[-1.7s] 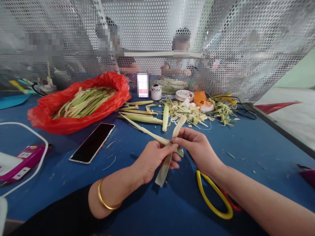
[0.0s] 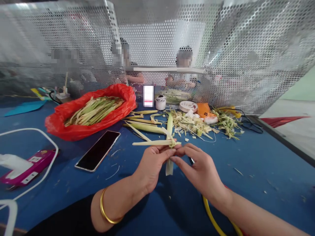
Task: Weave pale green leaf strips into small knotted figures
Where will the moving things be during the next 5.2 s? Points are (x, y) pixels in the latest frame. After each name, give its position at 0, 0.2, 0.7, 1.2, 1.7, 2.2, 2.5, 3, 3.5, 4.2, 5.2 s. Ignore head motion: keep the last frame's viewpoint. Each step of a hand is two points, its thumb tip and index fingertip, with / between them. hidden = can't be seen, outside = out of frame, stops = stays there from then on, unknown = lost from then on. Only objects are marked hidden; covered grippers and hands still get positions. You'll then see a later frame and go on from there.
knotted pale green leaf strips: (171, 143) (172, 144) (172, 146) (170, 144) (172, 148) (174, 150) (173, 151) (173, 150) (173, 151) (177, 157) (179, 158)
left hand: (181, 148)/(179, 142) (181, 149)/(180, 145) (180, 149)/(177, 145) (176, 144)/(175, 143) (180, 151)/(178, 149) (181, 151)/(177, 155) (182, 153)/(173, 158) (172, 141)/(178, 151) (180, 150)/(176, 153) (185, 157)/(183, 161) (181, 152)/(179, 163)
right hand: (173, 156)/(175, 159) (173, 156)/(173, 160) (179, 163)/(180, 167) (179, 156)/(180, 161) (177, 153)/(178, 156) (183, 153)/(183, 161) (186, 153)/(190, 161) (183, 154)/(183, 159) (181, 157)/(186, 166) (178, 150)/(183, 156) (181, 146)/(186, 155)

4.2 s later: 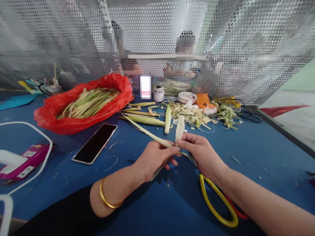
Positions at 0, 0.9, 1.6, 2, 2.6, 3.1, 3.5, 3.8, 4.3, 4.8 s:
knotted pale green leaf strips: (175, 147) (177, 148) (175, 148) (176, 150) (180, 156) (180, 154) (178, 154) (178, 151) (180, 156) (180, 161)
left hand: (183, 147)/(181, 151) (179, 143)/(177, 154) (179, 149)/(180, 148) (181, 152)/(181, 153) (189, 159)/(186, 169) (179, 143)/(182, 154) (185, 156)/(181, 161) (183, 152)/(183, 158) (186, 155)/(183, 161) (189, 167)/(185, 172)
right hand: (175, 140)/(181, 147) (179, 137)/(184, 146) (178, 138)/(183, 146) (178, 138)/(181, 140) (176, 143)/(185, 150) (178, 136)/(184, 145) (177, 138)/(179, 142) (179, 139)/(175, 135) (176, 142)/(178, 141) (173, 146)/(180, 148)

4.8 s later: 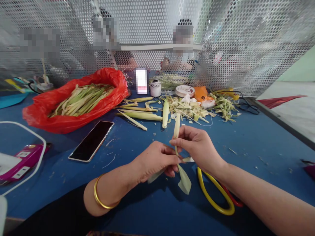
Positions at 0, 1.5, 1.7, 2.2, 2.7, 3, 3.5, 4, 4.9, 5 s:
knotted pale green leaf strips: (177, 155) (167, 139) (167, 138) (169, 136) (168, 136) (172, 139) (173, 142) (176, 144) (168, 134) (168, 134)
left hand: (186, 160)/(182, 166) (168, 133)/(167, 141) (166, 130)/(169, 139) (171, 135)/(171, 139) (174, 133)/(171, 138) (177, 139)/(175, 140) (179, 141)/(179, 143) (180, 143)/(179, 143) (171, 135)/(168, 131) (171, 135)/(168, 131)
right hand: (169, 140)/(176, 143) (170, 142)/(178, 150) (170, 140)/(178, 148) (169, 138)/(170, 143) (170, 136)/(170, 139) (172, 136)/(175, 138) (173, 133)/(177, 138) (174, 130)/(178, 137) (170, 141)/(177, 149) (171, 140)/(176, 149)

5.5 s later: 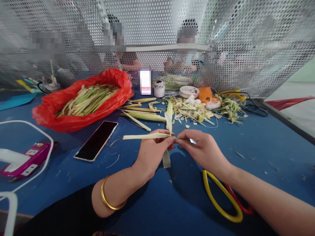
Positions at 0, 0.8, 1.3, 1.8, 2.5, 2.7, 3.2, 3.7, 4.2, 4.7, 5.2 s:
knotted pale green leaf strips: (170, 136) (173, 136) (178, 146) (173, 133) (163, 140) (164, 141) (164, 140) (163, 142) (163, 144) (172, 155) (174, 157)
left hand: (178, 137)/(173, 135) (177, 132)/(177, 138) (187, 145)/(181, 150) (175, 131)/(176, 133) (166, 138)/(163, 136) (167, 139)/(164, 138) (163, 138)/(165, 138) (172, 145)/(168, 143) (170, 141)/(167, 144) (183, 163)/(175, 172) (186, 170)/(183, 181)
right hand: (178, 140)/(178, 146) (180, 133)/(178, 140) (178, 137)/(183, 142) (184, 135)/(186, 143) (163, 154)/(164, 163) (164, 153)/(164, 162) (165, 153)/(169, 164) (171, 146)/(168, 149) (174, 147)/(171, 155) (171, 148)/(169, 151) (173, 149)/(173, 156)

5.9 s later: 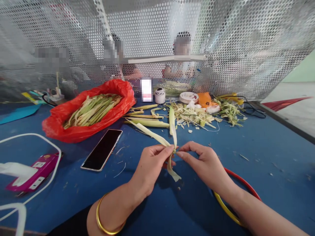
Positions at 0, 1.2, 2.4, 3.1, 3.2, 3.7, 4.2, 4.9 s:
knotted pale green leaf strips: (173, 150) (175, 149) (175, 152) (174, 156) (173, 155) (174, 152) (183, 153) (180, 157)
left hand: (178, 145)/(180, 151) (175, 145)/(176, 146) (175, 147)/(180, 148) (179, 151)/(176, 155) (178, 151)/(176, 154) (172, 146)/(179, 150) (184, 163)/(189, 150) (189, 159)/(183, 154)
right hand: (178, 151)/(179, 157) (180, 152)/(175, 154) (183, 150)/(179, 157) (180, 154)/(178, 163) (181, 154)/(179, 163) (180, 151)/(175, 154) (182, 146)/(182, 148) (181, 152)/(184, 156)

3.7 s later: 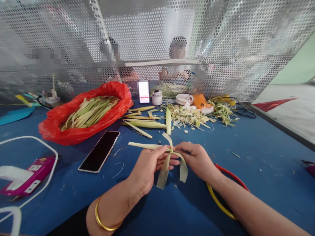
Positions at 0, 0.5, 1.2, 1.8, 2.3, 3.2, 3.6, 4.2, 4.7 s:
knotted pale green leaf strips: (171, 151) (178, 152) (176, 156) (175, 162) (167, 150) (169, 145) (171, 153) (181, 184) (167, 151)
left hand: (168, 146)/(175, 150) (180, 162)/(184, 149) (184, 158)/(179, 153) (179, 160)/(181, 169) (169, 144)/(175, 149) (171, 145)/(170, 137) (174, 148)/(179, 150) (187, 178)/(188, 188) (169, 147)/(171, 143)
right hand: (176, 150)/(172, 154) (178, 146)/(178, 148) (177, 150)/(179, 154) (179, 151)/(178, 155) (180, 144)/(178, 136) (176, 149)/(174, 155) (178, 153)/(173, 156) (173, 159)/(175, 167) (175, 160)/(170, 162)

